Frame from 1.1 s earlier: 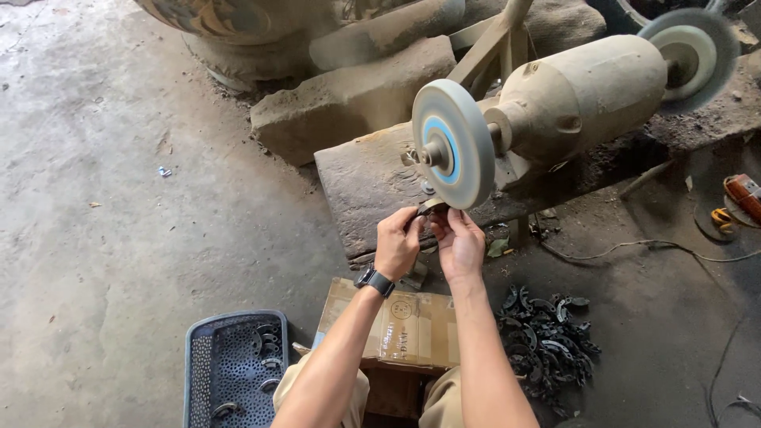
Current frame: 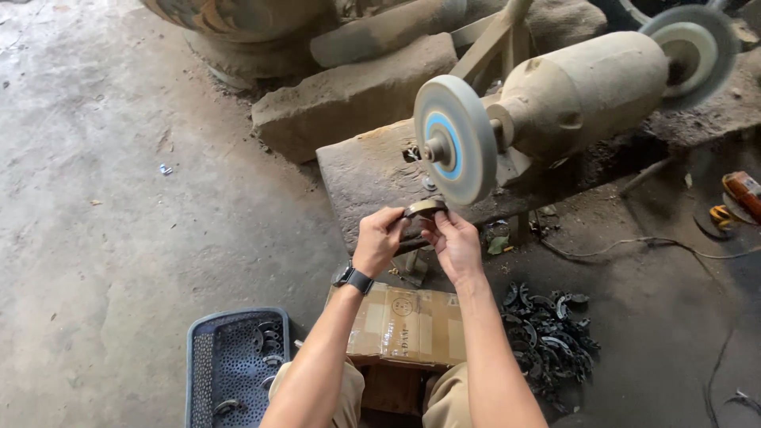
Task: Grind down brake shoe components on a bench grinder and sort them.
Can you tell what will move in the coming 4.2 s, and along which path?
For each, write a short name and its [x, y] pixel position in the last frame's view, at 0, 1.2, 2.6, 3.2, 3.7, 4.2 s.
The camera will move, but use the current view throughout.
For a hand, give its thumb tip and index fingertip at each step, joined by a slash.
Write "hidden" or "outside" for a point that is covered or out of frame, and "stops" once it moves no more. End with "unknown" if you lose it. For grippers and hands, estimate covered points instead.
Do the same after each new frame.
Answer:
curved metal brake shoe: [424, 207] [423, 209] [423, 203] [429, 209] [428, 208] [441, 208]
left hand: [404, 218]/[405, 208] [416, 220]/[411, 213] [411, 224]/[412, 220] [415, 222]/[413, 214] [413, 220]/[410, 208] [430, 212]/[429, 209]
right hand: [441, 213]/[432, 207] [448, 207]/[440, 203] [442, 205]/[434, 202] [451, 210]/[443, 205] [450, 212]/[443, 206] [465, 209]/[456, 205]

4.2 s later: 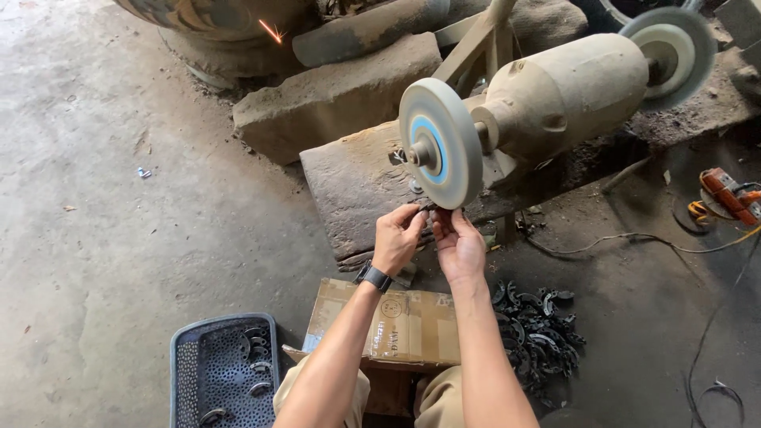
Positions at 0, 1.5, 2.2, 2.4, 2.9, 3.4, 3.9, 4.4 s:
curved metal brake shoe: [435, 208] [424, 205] [435, 209] [420, 205] [416, 210] [431, 206] [418, 208] [419, 204]
left hand: [424, 213]/[423, 210] [415, 211]/[415, 202] [425, 214]/[424, 215] [411, 220]/[413, 219] [395, 219]/[395, 208] [413, 213]/[420, 202] [401, 224]/[400, 214] [406, 219]/[406, 209]
right hand: [459, 209]/[450, 205] [448, 211]/[440, 206] [460, 210]/[450, 207] [442, 207]/[433, 204] [432, 213]/[425, 205] [450, 212]/[444, 207] [439, 209]/[433, 204] [443, 210]/[437, 206]

